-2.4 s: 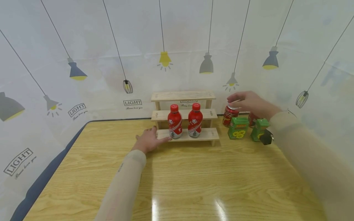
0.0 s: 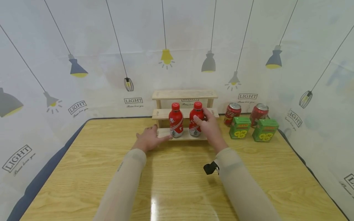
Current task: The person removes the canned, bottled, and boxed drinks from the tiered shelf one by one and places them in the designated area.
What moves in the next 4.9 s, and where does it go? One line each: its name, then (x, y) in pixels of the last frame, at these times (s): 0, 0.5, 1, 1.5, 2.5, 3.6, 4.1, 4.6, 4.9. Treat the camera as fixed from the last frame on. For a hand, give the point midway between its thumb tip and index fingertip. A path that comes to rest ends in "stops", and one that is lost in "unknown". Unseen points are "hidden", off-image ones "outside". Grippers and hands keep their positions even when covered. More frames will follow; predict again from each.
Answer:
red plastic drink bottle: (196, 120) (197, 120) (197, 120) (195, 120) (195, 120) (217, 128) (249, 135) (270, 143) (273, 142)
right hand: (197, 110) (196, 110) (196, 111) (192, 112) (190, 111) (212, 119) (244, 124) (266, 131) (268, 128)

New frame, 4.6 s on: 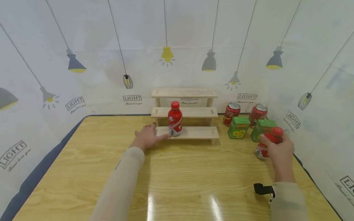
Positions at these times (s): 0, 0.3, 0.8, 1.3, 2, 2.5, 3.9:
red plastic drink bottle: (269, 144) (271, 142) (274, 141) stops
right hand: (265, 131) (267, 129) (271, 127) (272, 129) (280, 118) (237, 106) (174, 115)

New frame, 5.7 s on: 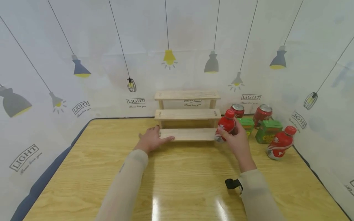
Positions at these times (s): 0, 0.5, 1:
red plastic drink bottle: (225, 126) (250, 135) (252, 140)
right hand: (223, 120) (245, 127) (250, 132)

